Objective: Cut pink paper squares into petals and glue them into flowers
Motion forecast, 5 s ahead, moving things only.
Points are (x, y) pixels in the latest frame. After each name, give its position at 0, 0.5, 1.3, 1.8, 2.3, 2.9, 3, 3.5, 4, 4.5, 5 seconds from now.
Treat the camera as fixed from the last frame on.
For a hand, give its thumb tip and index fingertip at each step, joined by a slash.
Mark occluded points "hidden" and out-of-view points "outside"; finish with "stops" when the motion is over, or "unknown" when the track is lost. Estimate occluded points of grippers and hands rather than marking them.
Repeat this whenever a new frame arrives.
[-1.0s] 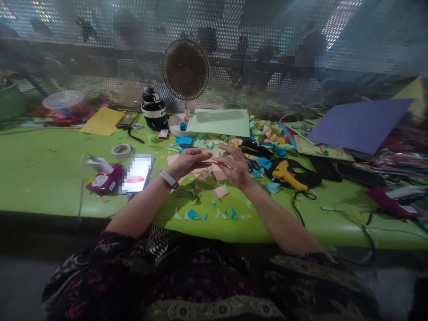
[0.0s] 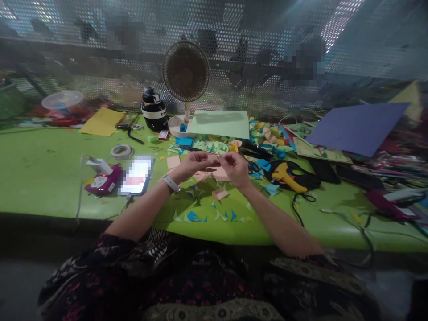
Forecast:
left hand: (216, 162)/(218, 159) (216, 161)/(217, 161) (217, 162)/(215, 155) (213, 160)/(211, 153) (214, 163)/(213, 154) (212, 157)/(208, 149) (212, 157)/(207, 150) (204, 148)/(201, 141) (211, 153)/(207, 158) (214, 158)/(212, 164) (218, 162)/(216, 165)
right hand: (218, 156)/(222, 161) (217, 158)/(222, 162) (219, 155)/(226, 167) (216, 164)/(220, 169) (214, 162)/(219, 169) (217, 157)/(220, 164) (215, 158)/(219, 166) (220, 154)/(221, 162) (216, 163)/(217, 159) (214, 164)/(213, 165) (216, 158)/(221, 161)

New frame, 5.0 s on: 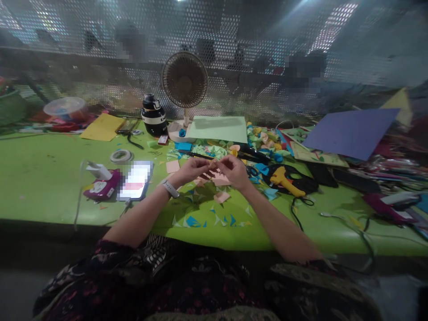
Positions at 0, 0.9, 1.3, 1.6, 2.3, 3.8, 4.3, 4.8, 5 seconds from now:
black-handled scissors: (251, 171) (251, 171) (251, 171) (251, 171) (251, 171) (251, 171) (247, 168) (244, 163) (242, 160)
left hand: (216, 167)/(215, 170) (216, 172)/(217, 172) (216, 172)/(218, 173) (216, 173)/(218, 173) (216, 170)/(216, 173) (215, 162)/(211, 165) (212, 160)/(208, 162) stops
right hand: (215, 163)/(219, 166) (215, 163)/(221, 168) (214, 164)/(220, 168) (214, 165)/(220, 169) (215, 165)/(220, 170) (215, 166)/(220, 172) (246, 174)/(251, 174) unknown

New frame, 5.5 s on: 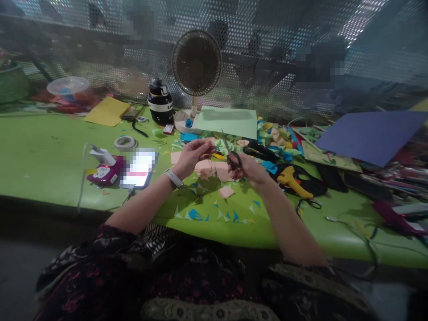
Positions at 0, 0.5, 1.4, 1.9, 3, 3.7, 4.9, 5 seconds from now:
black-handled scissors: (231, 157) (223, 162) (223, 162) (222, 162) (225, 163) (225, 163) (248, 153) (251, 155)
right hand: (223, 155)/(230, 164) (214, 164)/(223, 166) (215, 165)/(225, 168) (214, 165)/(225, 169) (216, 164)/(227, 169) (215, 164)/(225, 169) (244, 156)/(250, 159) (249, 160)/(254, 162)

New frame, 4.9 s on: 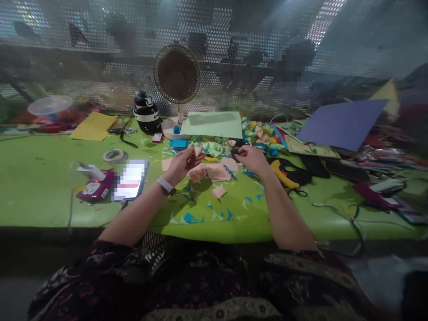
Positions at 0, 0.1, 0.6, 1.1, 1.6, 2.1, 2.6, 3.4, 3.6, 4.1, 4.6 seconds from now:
pink paper square: (197, 152) (200, 152) (203, 154) (205, 158) (213, 162) (227, 158) (223, 160) (215, 162) stops
small folded pink paper: (219, 192) (219, 192) (219, 192) (219, 192) (219, 192) (219, 192) (211, 174) (212, 166) (213, 166) stops
black-handled scissors: (235, 152) (238, 154) (239, 162) (239, 166) (244, 164) stops
left hand: (195, 147)/(195, 151) (196, 149)/(196, 151) (197, 153)/(202, 151) (204, 157)/(205, 155) (214, 167)/(212, 168) (219, 184)/(205, 189) (215, 178)/(210, 177) (217, 167)/(213, 158) (216, 166)/(213, 158) (218, 164)/(213, 156) (214, 161)/(210, 155)
right hand: (231, 156)/(238, 158) (237, 159)/(242, 160) (237, 165)/(243, 165) (240, 162)/(244, 163) (218, 166)/(214, 167) (226, 157)/(227, 162) (220, 160)/(224, 164) (216, 163)/(220, 166) (215, 164)/(220, 166) (216, 162)/(222, 161) (217, 161)/(218, 154)

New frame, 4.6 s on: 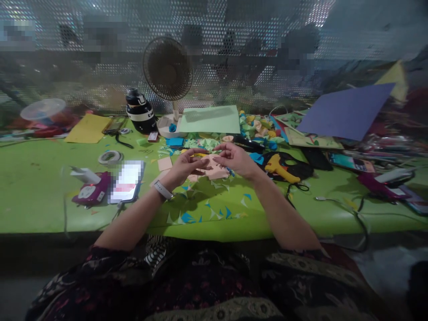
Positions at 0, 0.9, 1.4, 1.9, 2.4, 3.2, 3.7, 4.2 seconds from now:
pink paper square: (211, 159) (208, 166) (209, 165) (208, 163) (199, 161) (194, 156) (192, 186) (194, 186)
small folded pink paper: (209, 161) (207, 167) (208, 167) (207, 165) (199, 162) (194, 156) (193, 187) (194, 187)
black corded hair straightener: (248, 144) (248, 144) (248, 144) (248, 144) (248, 144) (243, 159) (220, 195) (219, 199)
left hand: (210, 160)/(206, 153) (212, 171)/(210, 164) (211, 168)/(205, 170) (210, 167)/(203, 168) (203, 160)/(198, 162) (193, 156)/(191, 158) (193, 186)/(188, 187) (195, 187)/(191, 190)
right hand: (212, 159)/(214, 152) (214, 169)/(208, 155) (214, 169)/(209, 154) (213, 166)/(208, 154) (255, 143)/(251, 135) (243, 160)/(238, 153) (223, 193)/(217, 185) (223, 194)/(215, 186)

